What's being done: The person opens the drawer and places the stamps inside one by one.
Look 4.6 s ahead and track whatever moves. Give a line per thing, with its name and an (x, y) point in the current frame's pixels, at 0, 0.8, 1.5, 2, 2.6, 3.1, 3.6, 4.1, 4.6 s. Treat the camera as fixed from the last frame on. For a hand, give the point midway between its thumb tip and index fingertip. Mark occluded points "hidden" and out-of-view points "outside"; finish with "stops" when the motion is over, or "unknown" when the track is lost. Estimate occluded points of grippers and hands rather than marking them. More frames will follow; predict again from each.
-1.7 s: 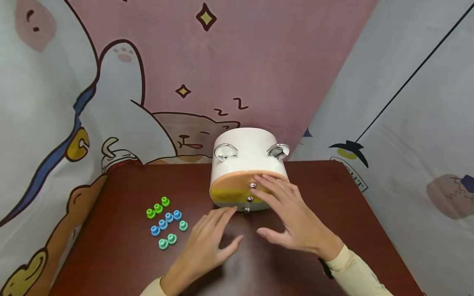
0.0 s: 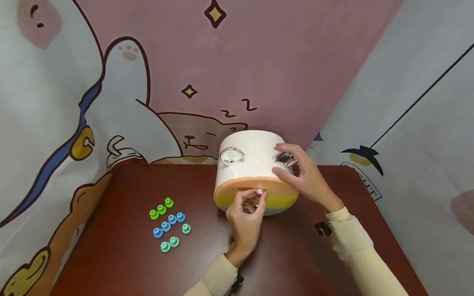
orange drawer: (256, 185) (260, 199) (261, 209) stops
left hand: (267, 192) (271, 218) (272, 243) (251, 249) (197, 235) (189, 226) (190, 225) stops

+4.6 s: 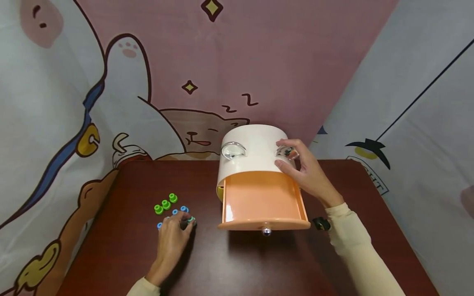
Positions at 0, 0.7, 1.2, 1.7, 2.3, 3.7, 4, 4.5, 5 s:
mint green stamp: (192, 220) (192, 209) (203, 199) (228, 191) (241, 192) stops
left hand: (196, 221) (197, 207) (209, 197) (235, 191) (248, 190) (210, 205) (197, 212) (184, 226) (182, 233)

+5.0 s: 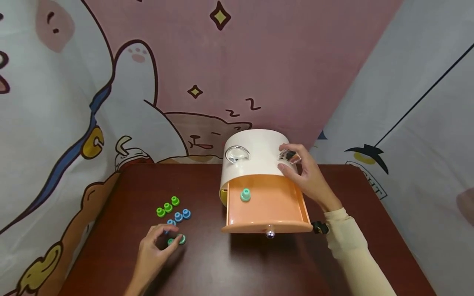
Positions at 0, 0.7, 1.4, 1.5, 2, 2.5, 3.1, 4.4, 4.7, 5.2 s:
mint green stamp: (181, 239) (181, 239) (185, 238) (186, 238) (190, 226) (202, 214) (221, 203) (262, 207) stops
left hand: (185, 235) (184, 239) (188, 239) (189, 239) (191, 228) (203, 215) (223, 204) (267, 207) stops

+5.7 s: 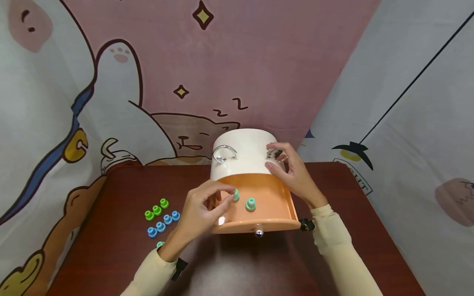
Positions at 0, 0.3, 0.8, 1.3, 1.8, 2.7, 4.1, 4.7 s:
mint green stamp: (160, 245) (160, 245) (160, 245) (160, 245) (160, 245) (162, 245) (162, 244) (169, 233)
left hand: (239, 195) (227, 195) (206, 205) (183, 214) (171, 226) (167, 242) (166, 245) (171, 233)

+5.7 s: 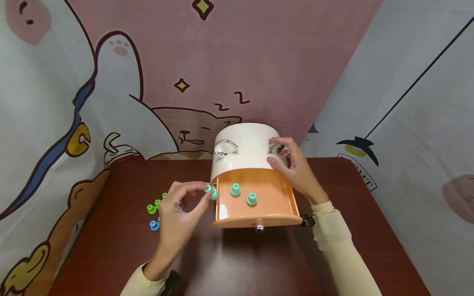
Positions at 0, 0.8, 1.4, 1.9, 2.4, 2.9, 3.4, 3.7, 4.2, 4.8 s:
mint green stamp: (212, 192) (249, 184) (266, 188) (273, 188) stops
left hand: (214, 191) (254, 183) (270, 186) (277, 189) (277, 187) (261, 191) (257, 223) (260, 236) (264, 235) (263, 223)

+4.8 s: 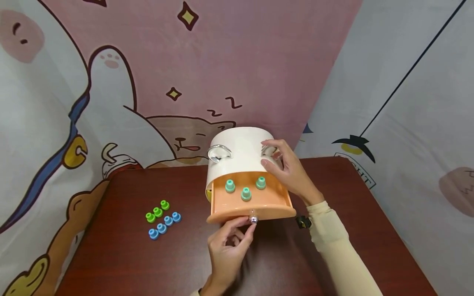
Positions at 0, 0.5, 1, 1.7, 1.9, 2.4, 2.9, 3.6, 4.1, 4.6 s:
orange drawer: (250, 197) (247, 188) (245, 180) stops
yellow drawer: (209, 195) (209, 195) (209, 195) (245, 197) (245, 196) (245, 197) (248, 203) (250, 216) stops
left hand: (258, 225) (254, 200) (252, 191) (253, 201) (254, 200) (255, 200) (257, 216) (258, 241) (260, 248) (243, 251)

